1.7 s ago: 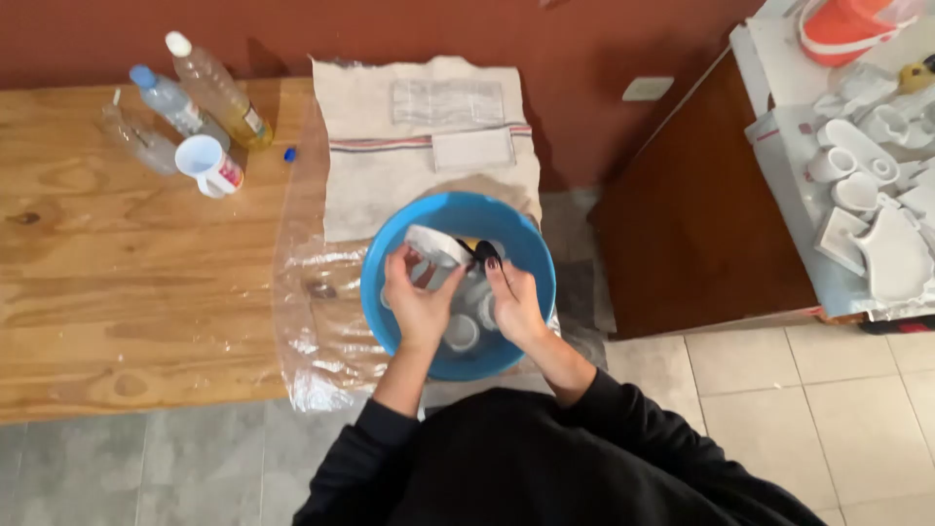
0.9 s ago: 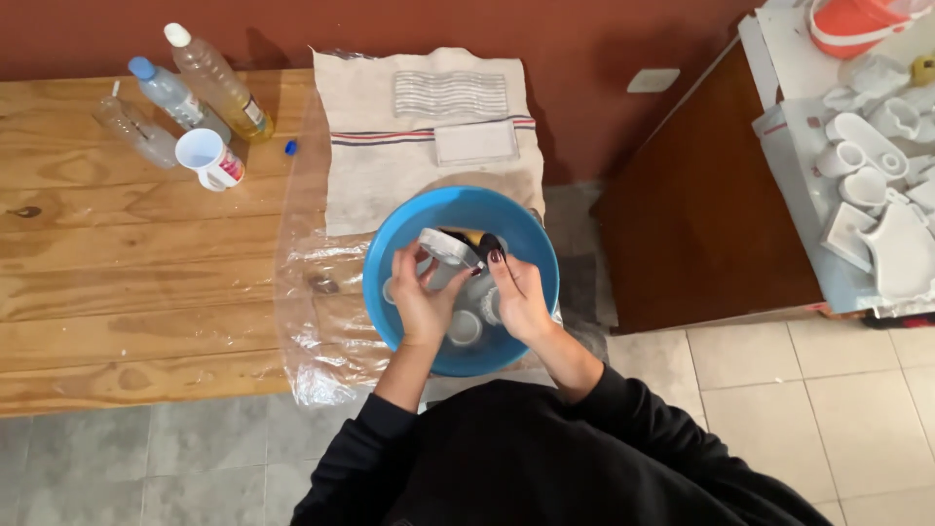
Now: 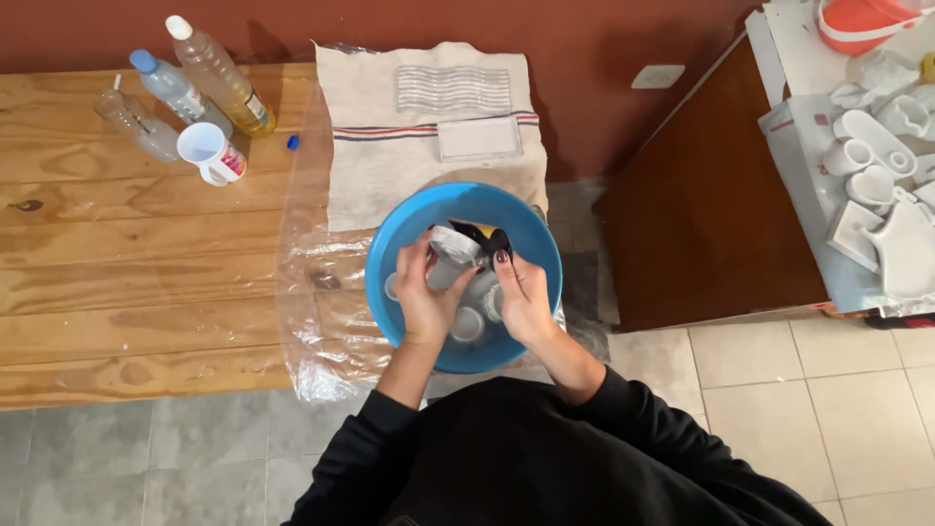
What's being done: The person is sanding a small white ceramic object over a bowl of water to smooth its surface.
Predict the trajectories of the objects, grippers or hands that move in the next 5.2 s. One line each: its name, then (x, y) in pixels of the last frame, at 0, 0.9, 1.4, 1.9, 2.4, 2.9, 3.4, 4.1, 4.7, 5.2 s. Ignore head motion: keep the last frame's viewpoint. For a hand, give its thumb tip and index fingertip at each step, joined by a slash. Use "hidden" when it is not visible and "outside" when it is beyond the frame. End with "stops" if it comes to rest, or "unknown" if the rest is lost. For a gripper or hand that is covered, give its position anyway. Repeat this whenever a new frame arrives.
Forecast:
left hand: (476, 269)/(433, 229) (476, 272)/(437, 232) (476, 272)/(434, 231) (474, 269)/(431, 229) (472, 268)/(426, 232) (470, 268)/(423, 238) (464, 260)/(418, 237) (448, 242)/(449, 244) (451, 245)/(448, 255) (442, 243)/(438, 241)
right hand: (501, 254)/(485, 265) (501, 263)/(487, 271) (503, 256)/(490, 273) (500, 253)/(487, 272) (499, 263)/(493, 281) (499, 266)/(488, 272) (494, 258)/(491, 281) (497, 259)/(481, 246) (499, 262)/(483, 256) (503, 261)/(514, 238)

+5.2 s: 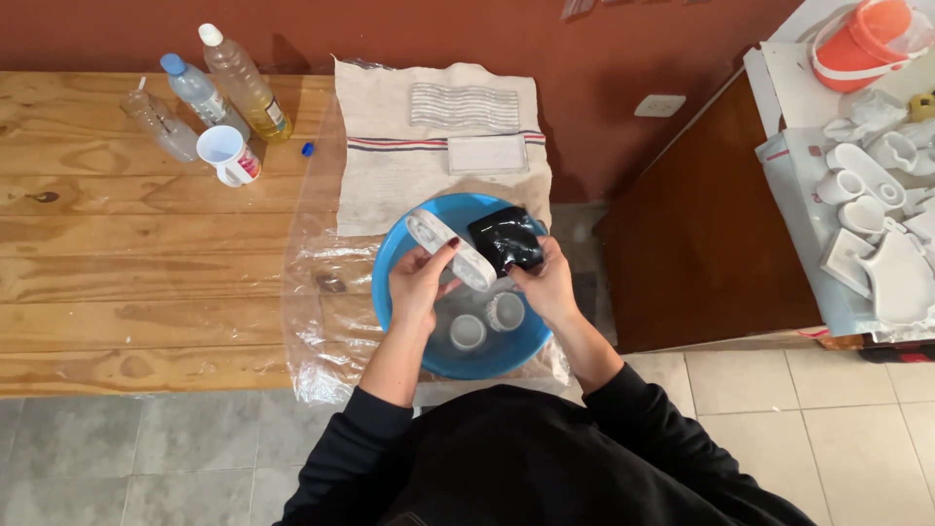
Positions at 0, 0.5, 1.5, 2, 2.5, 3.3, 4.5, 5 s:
white oval ceramic tray: (451, 250) (451, 252) (458, 258) (454, 255) (446, 252) (456, 240) (478, 253) (476, 252)
black and yellow sandpaper: (505, 241) (490, 259) (492, 262) (496, 268) (496, 277) (495, 255) (501, 276) (497, 276)
left hand: (453, 244)/(448, 243) (453, 251)/(444, 244) (462, 253)/(458, 249) (458, 250)/(452, 246) (444, 243)/(444, 246) (467, 258)/(435, 221) (481, 280)/(453, 229) (477, 276)/(452, 228)
right hand: (509, 266)/(521, 245) (495, 267)/(489, 254) (502, 268)/(493, 254) (506, 268)/(496, 259) (509, 280)/(497, 267) (524, 275)/(510, 254) (508, 276)/(496, 262) (503, 277)/(493, 261)

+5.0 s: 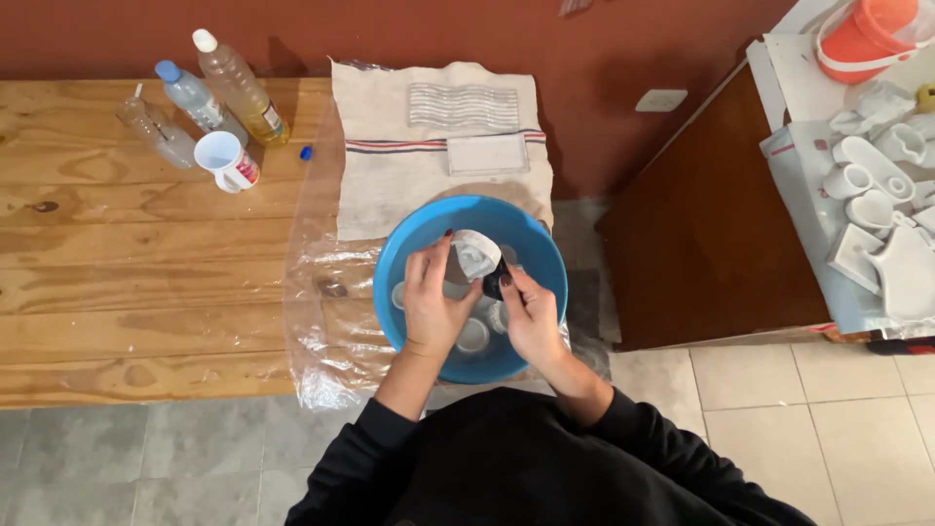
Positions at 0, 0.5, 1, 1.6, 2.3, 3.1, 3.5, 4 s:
left hand: (476, 280)/(449, 233) (483, 291)/(446, 227) (487, 295)/(465, 234) (485, 293)/(461, 231) (483, 294)/(460, 232) (489, 296)/(463, 233) (487, 294)/(466, 233) (476, 295)/(468, 237)
right hand: (503, 281)/(492, 265) (512, 276)/(503, 256) (518, 268)/(504, 247) stops

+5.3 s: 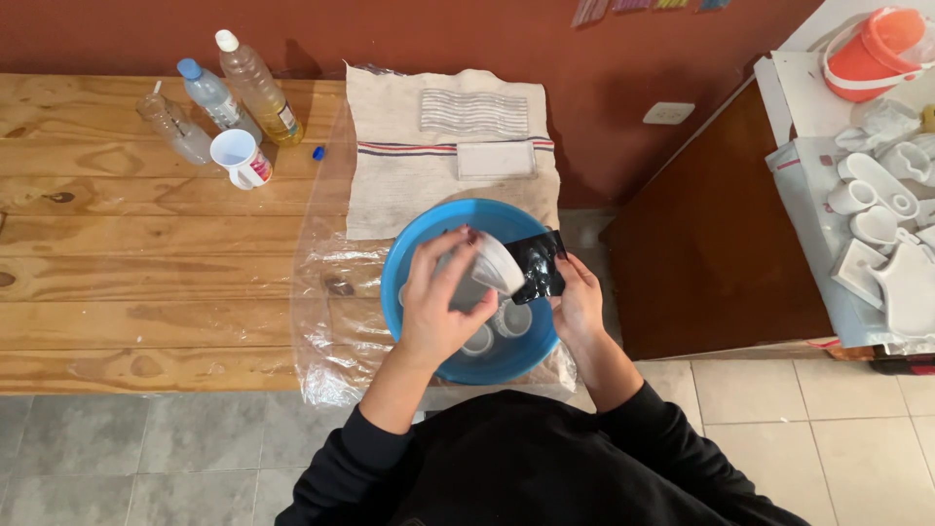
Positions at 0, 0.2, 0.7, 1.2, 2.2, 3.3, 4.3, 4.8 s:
white oval ceramic tray: (492, 264) (460, 243) (468, 263) (472, 245) (483, 254) (489, 262) (471, 269) (470, 273)
black and yellow sandpaper: (535, 267) (533, 268) (507, 228) (493, 231) (502, 235) (518, 236) (485, 244) (479, 249)
left hand: (491, 286)/(476, 241) (461, 267)/(433, 209) (454, 247)/(468, 222) (475, 254)/(461, 213) (489, 262)/(473, 221) (500, 284)/(465, 228) (450, 256)/(475, 234) (451, 255)/(476, 233)
right hand: (560, 258)/(551, 252) (549, 264)/(546, 253) (527, 241)/(528, 211) (506, 253)/(498, 226) (517, 252)/(507, 224) (537, 240)/(522, 226) (498, 274)/(485, 239) (494, 284)/(476, 252)

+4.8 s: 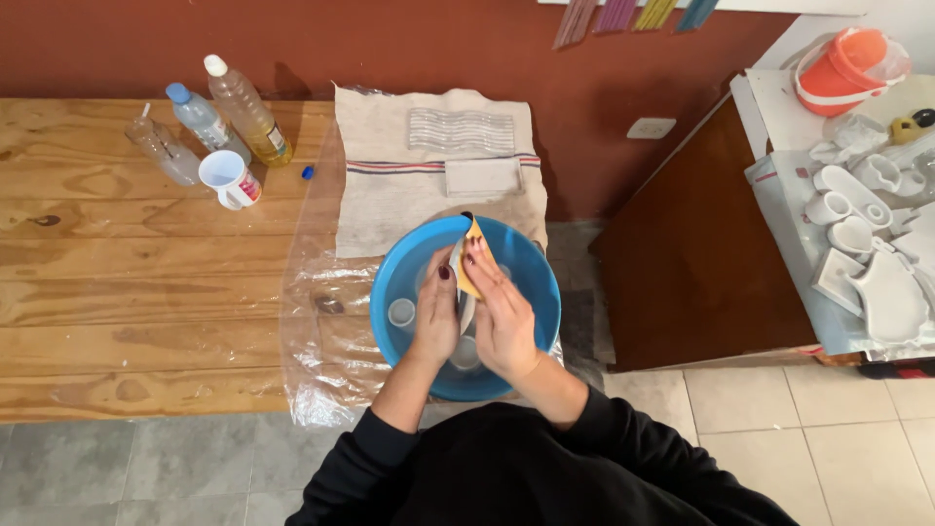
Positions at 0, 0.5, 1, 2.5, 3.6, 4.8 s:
white oval ceramic tray: (462, 283) (466, 288) (459, 285) (459, 294) (469, 310) (461, 297)
black and yellow sandpaper: (470, 260) (488, 239) (491, 255) (504, 284) (506, 290) (494, 279)
left hand: (443, 266)/(468, 244) (435, 261)/(477, 264) (431, 245)/(462, 242) (460, 268)/(457, 247) (481, 288)/(478, 265) (459, 264)/(460, 247)
right hand: (486, 294)/(467, 263) (516, 274)/(508, 234) (503, 252)/(497, 238) (491, 265)/(509, 262) (486, 270)/(505, 260) (483, 252)/(505, 251)

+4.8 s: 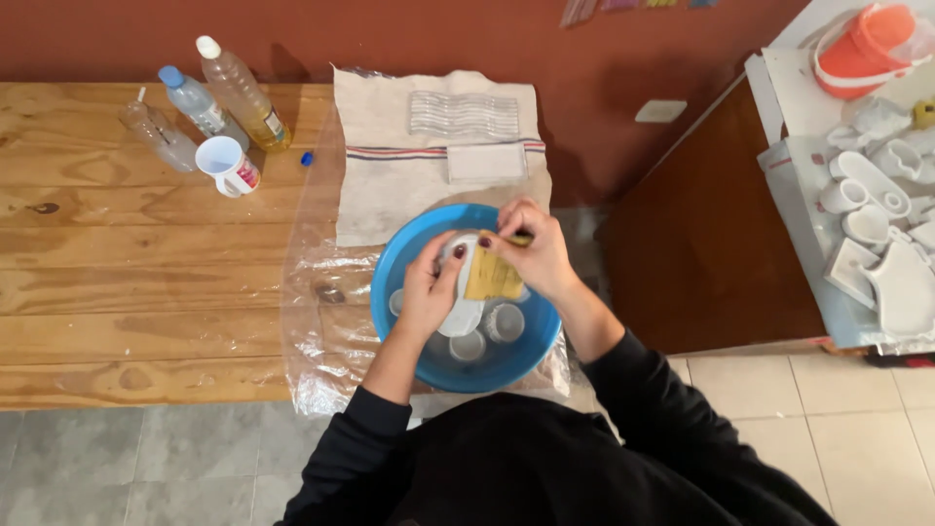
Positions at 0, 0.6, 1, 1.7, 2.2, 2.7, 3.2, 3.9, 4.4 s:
white oval ceramic tray: (462, 286) (456, 275) (451, 264) (452, 263) (462, 264) (456, 272) (447, 257) (453, 303) (459, 288)
black and yellow sandpaper: (495, 269) (487, 272) (482, 316) (481, 298) (487, 302) (482, 268) (498, 308) (502, 297) (511, 284)
left hand: (459, 253)/(460, 235) (442, 236)/(451, 222) (426, 225)/(444, 221) (427, 226)/(439, 220) (439, 233)/(449, 224) (435, 233)/(444, 222) (420, 231)/(421, 225) (468, 305)/(480, 282) (467, 301)/(470, 276)
right hand: (484, 241)/(506, 239) (478, 240)/(503, 242) (478, 286)/(500, 290) (476, 267)/(498, 272) (486, 267)/(508, 274) (474, 235)/(498, 241) (495, 272)/(514, 275) (472, 279)/(490, 264) (508, 251)/(529, 250)

